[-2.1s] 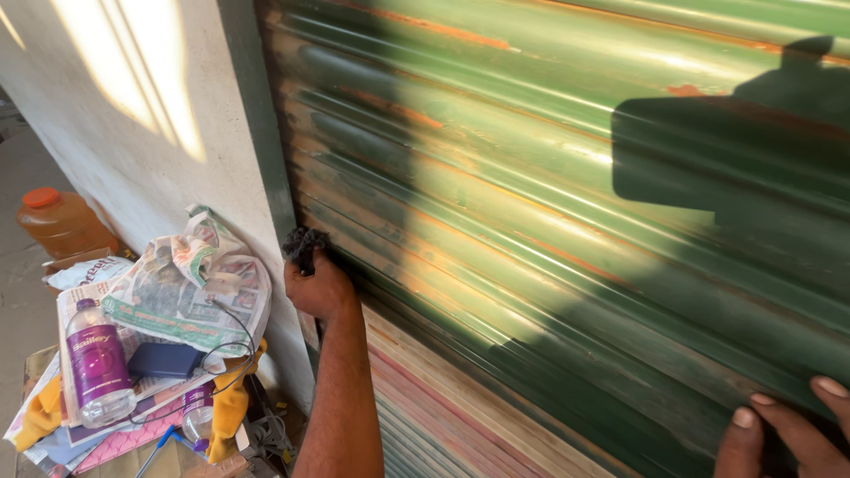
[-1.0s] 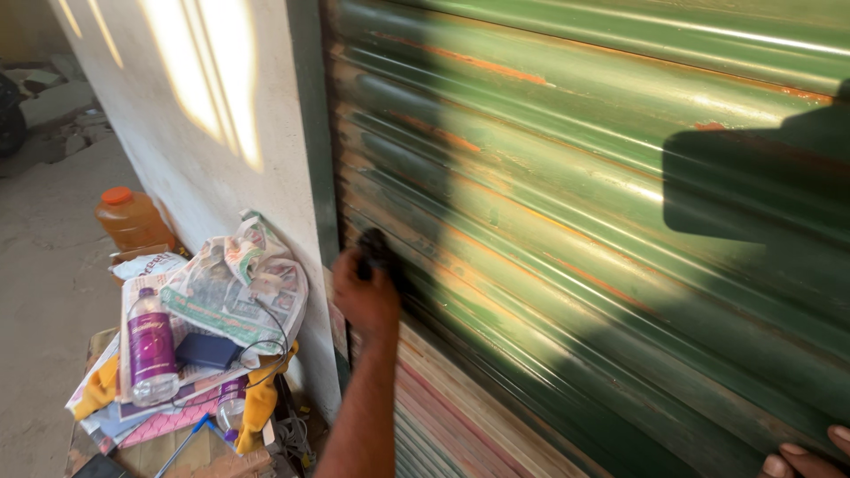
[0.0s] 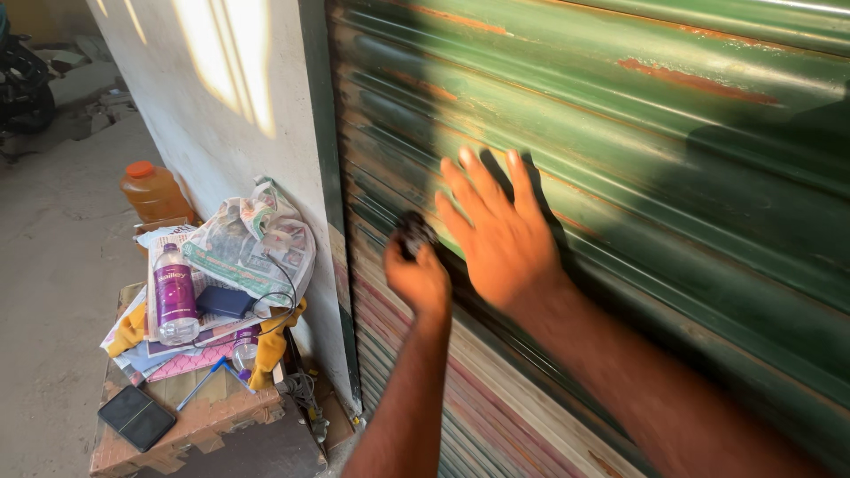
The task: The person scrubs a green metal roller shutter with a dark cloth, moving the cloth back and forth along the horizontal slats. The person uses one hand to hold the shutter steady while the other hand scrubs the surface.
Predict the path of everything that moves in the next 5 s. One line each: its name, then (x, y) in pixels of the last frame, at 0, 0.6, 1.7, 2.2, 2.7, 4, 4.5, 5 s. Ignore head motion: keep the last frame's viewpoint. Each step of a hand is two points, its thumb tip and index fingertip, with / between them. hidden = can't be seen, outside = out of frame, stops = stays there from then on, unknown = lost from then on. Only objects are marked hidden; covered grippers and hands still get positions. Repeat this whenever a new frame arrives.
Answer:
dark scrubbing cloth: (414, 235) (441, 234) (423, 214) (344, 165) (509, 348) (403, 208) (753, 417) (509, 284)
left hand: (421, 244)/(397, 229) (438, 245)/(423, 223) (401, 218)/(407, 200) (346, 179)/(341, 160) (491, 328)/(504, 314) (372, 200)/(381, 164) (437, 250)/(424, 194) (469, 267)/(471, 207)
right hand: (459, 228)/(444, 189) (450, 213)/(444, 165) (454, 220)/(442, 180) (441, 207)/(431, 196) (504, 401)/(537, 375) (390, 220)/(403, 193) (739, 399)/(793, 411) (503, 305)/(500, 267)

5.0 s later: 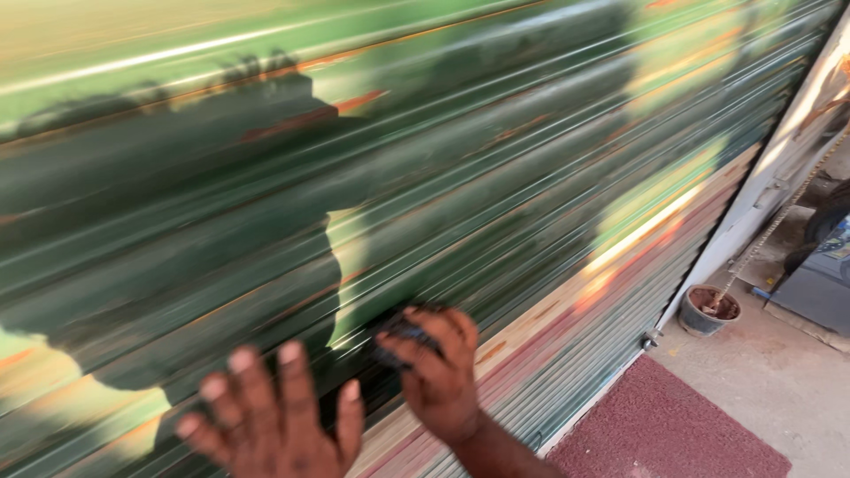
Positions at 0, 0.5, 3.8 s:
dark scrubbing cloth: (404, 337) (568, 248) (641, 188)
left hand: (352, 380)/(285, 339) (526, 285)/(523, 239) (538, 270)/(513, 234)
right hand: (413, 356)/(389, 335) (562, 263)/(560, 235) (632, 197)/(645, 177)

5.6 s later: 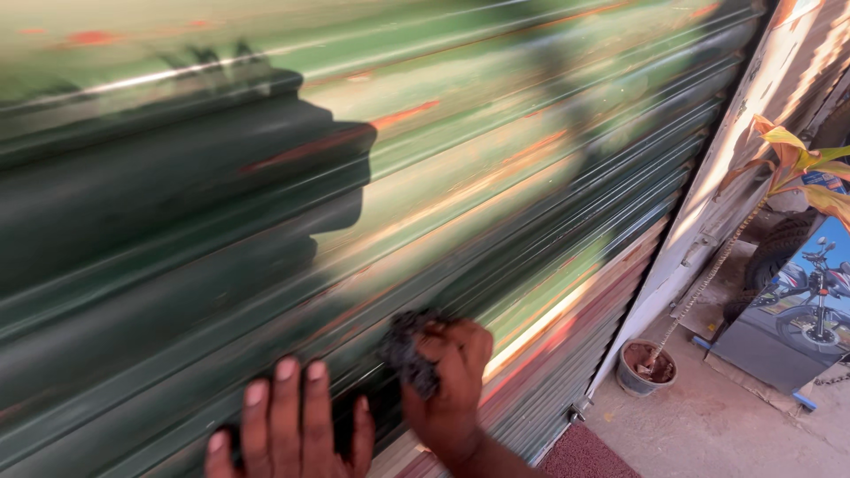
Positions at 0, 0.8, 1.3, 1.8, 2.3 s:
dark scrubbing cloth: (413, 349) outside outside (549, 250) (260, 384)
right hand: (413, 366)/(423, 346) outside outside/(356, 461) (545, 270)/(566, 237) (281, 406)/(276, 370)

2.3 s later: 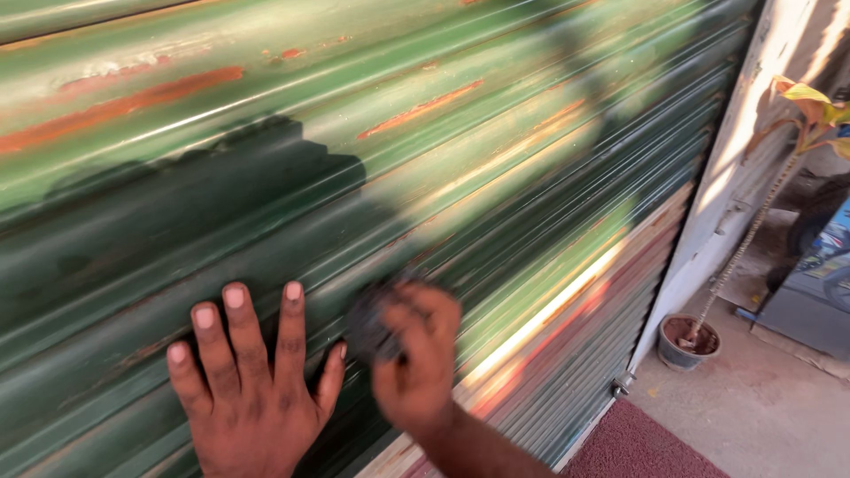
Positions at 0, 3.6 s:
dark scrubbing cloth: (380, 317) (687, 108)
right hand: (394, 336)/(393, 304) (684, 117)/(689, 108)

